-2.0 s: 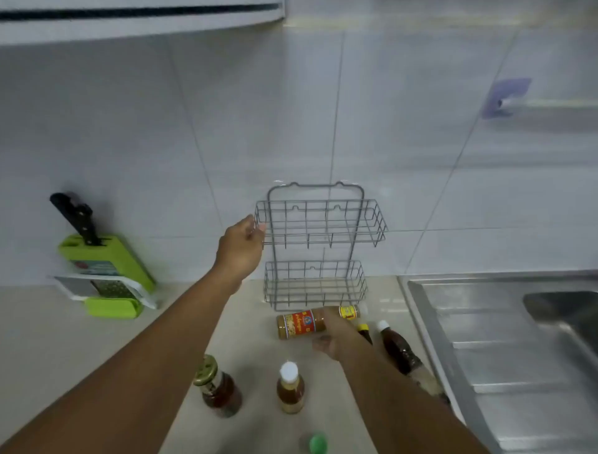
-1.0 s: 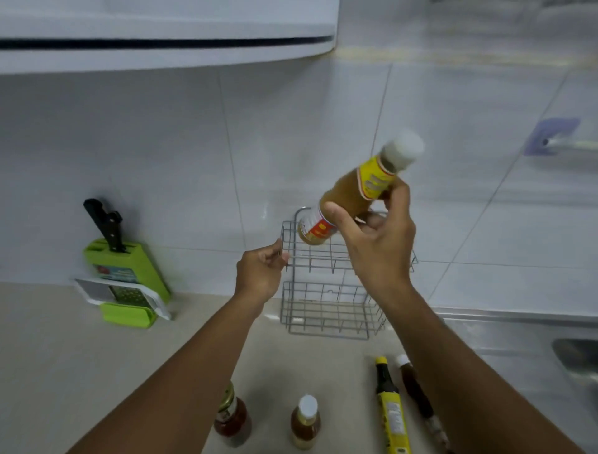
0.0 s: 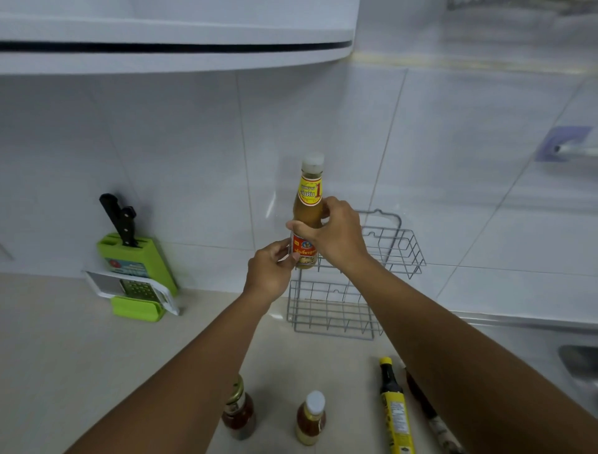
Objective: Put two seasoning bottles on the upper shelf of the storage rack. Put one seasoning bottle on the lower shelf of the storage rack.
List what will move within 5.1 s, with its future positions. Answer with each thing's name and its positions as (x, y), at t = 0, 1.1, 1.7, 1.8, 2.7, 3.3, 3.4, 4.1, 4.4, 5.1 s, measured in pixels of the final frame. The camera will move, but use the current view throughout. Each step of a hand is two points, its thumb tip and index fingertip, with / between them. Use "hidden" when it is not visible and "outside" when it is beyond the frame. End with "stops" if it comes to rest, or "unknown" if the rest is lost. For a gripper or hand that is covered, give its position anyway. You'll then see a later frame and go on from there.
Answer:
dark Maggi bottle with yellow cap and label: (394, 412) (411, 423) (421, 400) (442, 373) (353, 219) (344, 235) (339, 235) (335, 228) stops
brown fish sauce bottle with white cap: (429, 412) (446, 415) (471, 404) (491, 374) (382, 212) (372, 230) (368, 230) (364, 223) stops
left hand: (299, 252)/(292, 239) (405, 398)/(387, 384) (432, 403)/(410, 377) (446, 379)/(427, 349) (363, 228)/(354, 202) (349, 195)/(349, 164) (341, 193)/(348, 163) (323, 229)/(332, 215) (194, 347)/(224, 333) (240, 442)/(244, 421)
right hand: (288, 223)/(313, 207) (432, 394)/(440, 378) (456, 399)/(459, 400) (474, 372)/(474, 374) (372, 233)/(379, 213) (362, 248)/(366, 222) (359, 247)/(364, 220) (370, 254)/(386, 226) (287, 332)/(277, 315) (219, 401)/(225, 369)

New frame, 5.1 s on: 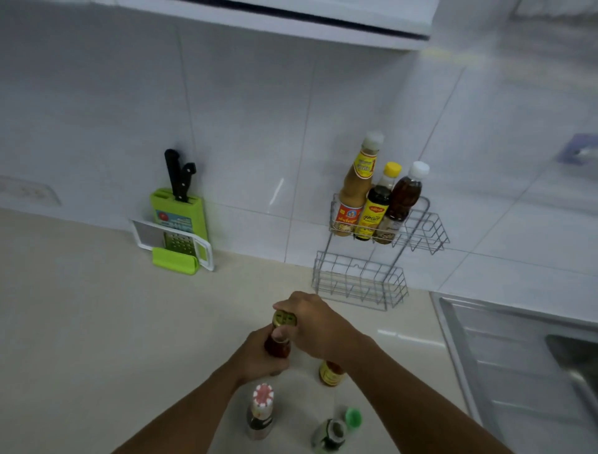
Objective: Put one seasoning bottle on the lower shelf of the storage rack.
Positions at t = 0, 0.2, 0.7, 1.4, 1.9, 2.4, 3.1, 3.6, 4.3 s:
red ketchup bottle with gold cap: (279, 339) (283, 315) (318, 272) (379, 260) (381, 241) (376, 242) (359, 261) (338, 259) (337, 259)
left hand: (284, 367)/(289, 350) (282, 341)/(295, 321) (303, 305)/(331, 291) (390, 284)/(398, 267) (385, 268)/(393, 254) (378, 265)/(371, 236) (302, 307)/(302, 286) (317, 289)/(328, 274) (311, 296)/(319, 283)
right hand: (277, 325)/(278, 304) (297, 298)/(294, 272) (373, 234)/(358, 207) (404, 170)/(362, 168) (395, 141)/(389, 119) (379, 228)/(380, 216) (352, 276)/(361, 260) (333, 264)/(339, 253) (338, 270)/(344, 255)

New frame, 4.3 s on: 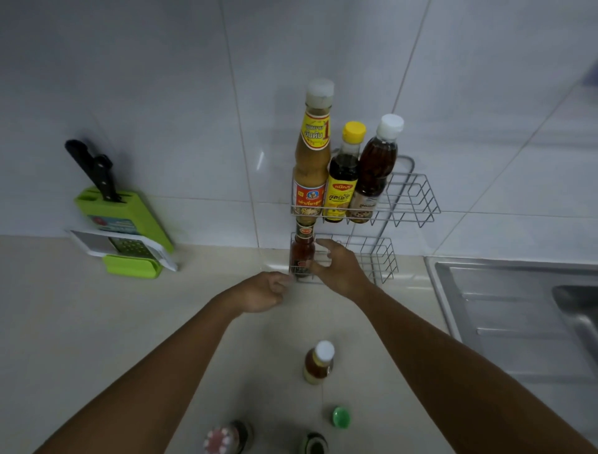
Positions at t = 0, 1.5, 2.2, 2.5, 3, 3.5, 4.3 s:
small chili sauce bottle with yellow label and white cap: (318, 363) (355, 336) (361, 289) (363, 257) (334, 249) (327, 253) (332, 259)
left hand: (279, 296)/(290, 277) (353, 373)/(355, 329) (349, 332)/(341, 278) (297, 285)/(293, 261) (296, 271)/(302, 265) (290, 276)/(293, 263) (319, 330)/(337, 300)
right hand: (308, 262)/(316, 241) (410, 275)/(388, 288) (359, 279)/(358, 276) (359, 255)/(368, 245) (327, 252)/(339, 236) (321, 257)/(331, 238) (360, 310)/(358, 282)

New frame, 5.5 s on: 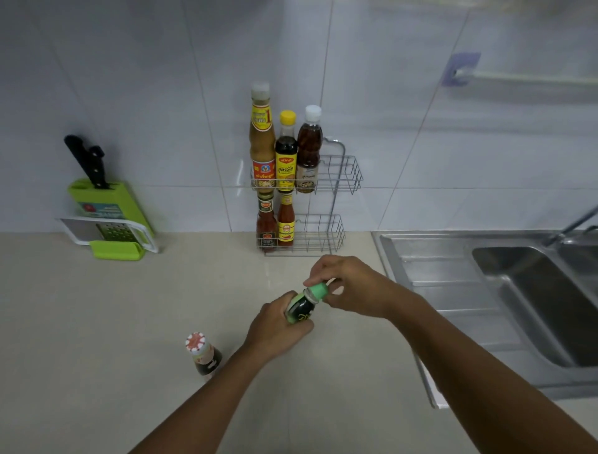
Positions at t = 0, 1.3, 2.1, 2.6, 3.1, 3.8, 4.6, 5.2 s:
small dark bottle with green label: (299, 309) (301, 299) (298, 300) (306, 289) (314, 242) (319, 216) (302, 231) (305, 230)
green bottle cap: (319, 290) (326, 269) (318, 262) (325, 238) (331, 217) (333, 203) (304, 216) (306, 217)
left hand: (309, 324)/(304, 315) (306, 314)/(311, 303) (304, 317)/(315, 310) (321, 298)/(324, 292) (326, 256)/(315, 239) (293, 202)/(298, 212) (293, 209)/(289, 211) (292, 215)/(287, 211)
right hand: (325, 298)/(304, 283) (333, 281)/(319, 267) (328, 270)/(308, 259) (317, 231)/(308, 237) (319, 219)/(316, 228) (319, 210)/(323, 208) (300, 232)/(302, 221) (294, 238)/(294, 216)

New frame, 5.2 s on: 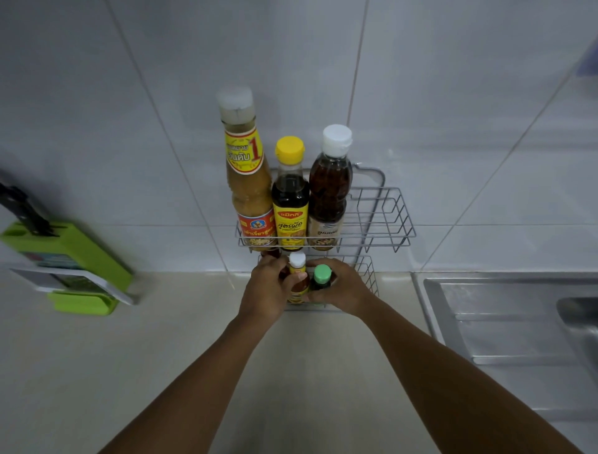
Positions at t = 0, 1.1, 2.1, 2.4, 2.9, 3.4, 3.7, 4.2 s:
red ketchup bottle with gold cap: (270, 255) (269, 274) stops
dark soy sauce bottle with red and white cap: outside outside outside outside outside outside outside (373, 381)
left hand: (302, 272)/(295, 262) (278, 276)/(267, 257) (132, 421)/(168, 387) outside outside outside outside/(294, 403) (309, 370)/(294, 321)
right hand: (305, 301)/(306, 267) (314, 299)/(320, 275) outside/(191, 453) outside (220, 426)/(203, 412) (310, 383)/(293, 389) (351, 364)/(340, 387) (364, 323)/(369, 325)

